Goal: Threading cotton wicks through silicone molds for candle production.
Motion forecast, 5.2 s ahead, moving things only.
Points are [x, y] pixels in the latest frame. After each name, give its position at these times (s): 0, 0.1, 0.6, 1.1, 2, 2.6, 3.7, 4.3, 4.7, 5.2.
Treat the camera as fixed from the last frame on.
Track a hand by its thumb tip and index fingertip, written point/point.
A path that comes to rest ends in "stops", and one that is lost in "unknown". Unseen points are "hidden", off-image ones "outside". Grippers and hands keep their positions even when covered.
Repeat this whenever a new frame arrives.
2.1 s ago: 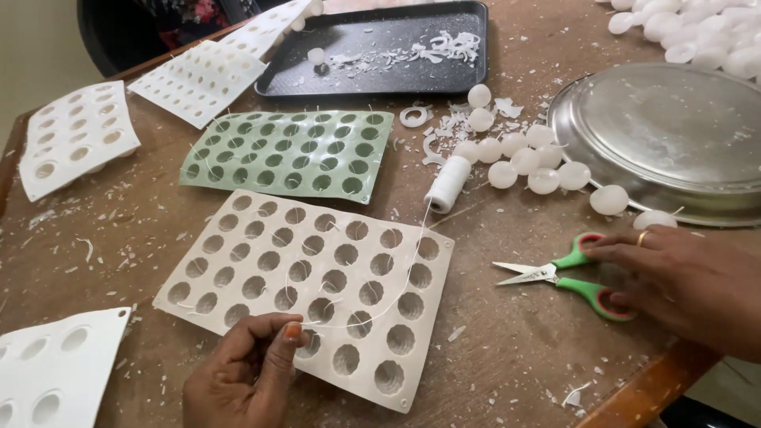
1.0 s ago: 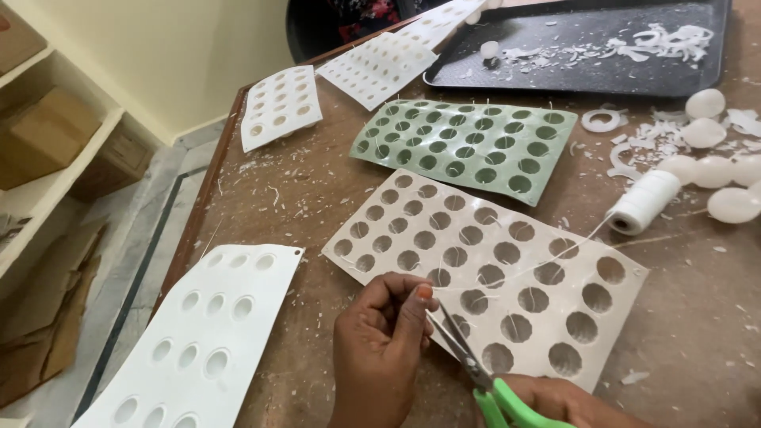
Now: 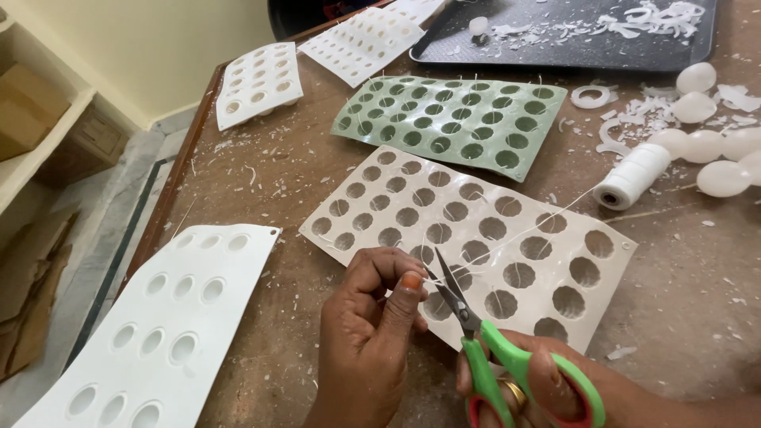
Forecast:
green-handled scissors: [478, 333] [476, 332] [473, 332] [472, 331] [470, 332] [716, 260] [721, 275] stops
white cotton wick thread: [490, 252] [490, 256] [490, 257] [489, 252] [501, 287] [487, 267] [472, 302] [477, 305] [525, 356] [568, 370]
left hand: [415, 273]/[424, 278] [416, 278]/[426, 281] [416, 279]/[429, 281] [409, 275]/[431, 266] [423, 280]/[439, 290] [408, 272]/[411, 273] [454, 296]/[460, 301] [456, 297]/[459, 302] [505, 349]/[502, 358] [547, 392]/[561, 372]
right hand: [549, 332]/[465, 392] [547, 340]/[464, 392] [533, 347]/[463, 383] [524, 355]/[464, 383] [501, 349]/[463, 371] outside/[734, 261] [490, 324]/[488, 311] [504, 335]/[506, 322] [523, 287]/[492, 290] [550, 343]/[544, 357]

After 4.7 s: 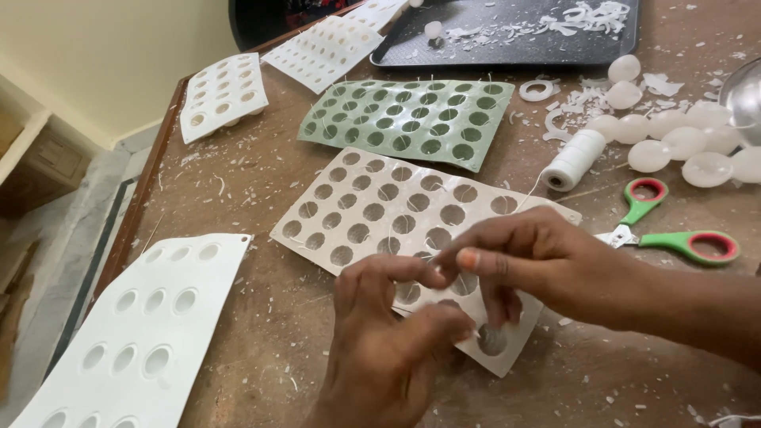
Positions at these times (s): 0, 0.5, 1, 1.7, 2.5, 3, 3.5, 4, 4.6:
beige silicone mold: [419, 235] [419, 235] [419, 235] [411, 223] [405, 220] [407, 222] [408, 221] [415, 229] [412, 236]
white cotton wick thread: [478, 327] [515, 335] [545, 285] [508, 317] [521, 368] [532, 377] [533, 377] [541, 385] [527, 367]
thin metal needle: hidden [457, 275] [503, 191] [473, 224] [459, 307] [446, 313] [445, 313] [463, 329] hidden
left hand: [458, 322]/[457, 330] [496, 355]/[505, 334] [455, 366]/[455, 326] [396, 286]/[418, 261] [418, 289]/[420, 271] [415, 296]/[420, 279] [415, 298]/[423, 281] [406, 288]/[416, 291] [432, 324]/[420, 311]
right hand: [471, 264]/[447, 272] [497, 312]/[495, 326] [534, 243]/[521, 242] [492, 279]/[490, 290] [490, 338]/[476, 338] [491, 353]/[478, 354] [491, 353]/[478, 352] [500, 365]/[498, 366] [463, 338]/[460, 345]

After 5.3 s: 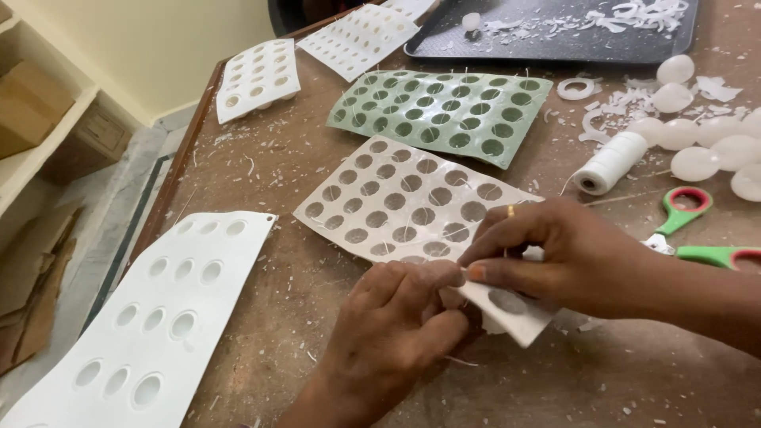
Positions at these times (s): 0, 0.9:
white cotton wick thread: [460, 361] [441, 366]
right hand: [481, 277]/[469, 275] [466, 264]/[457, 274]

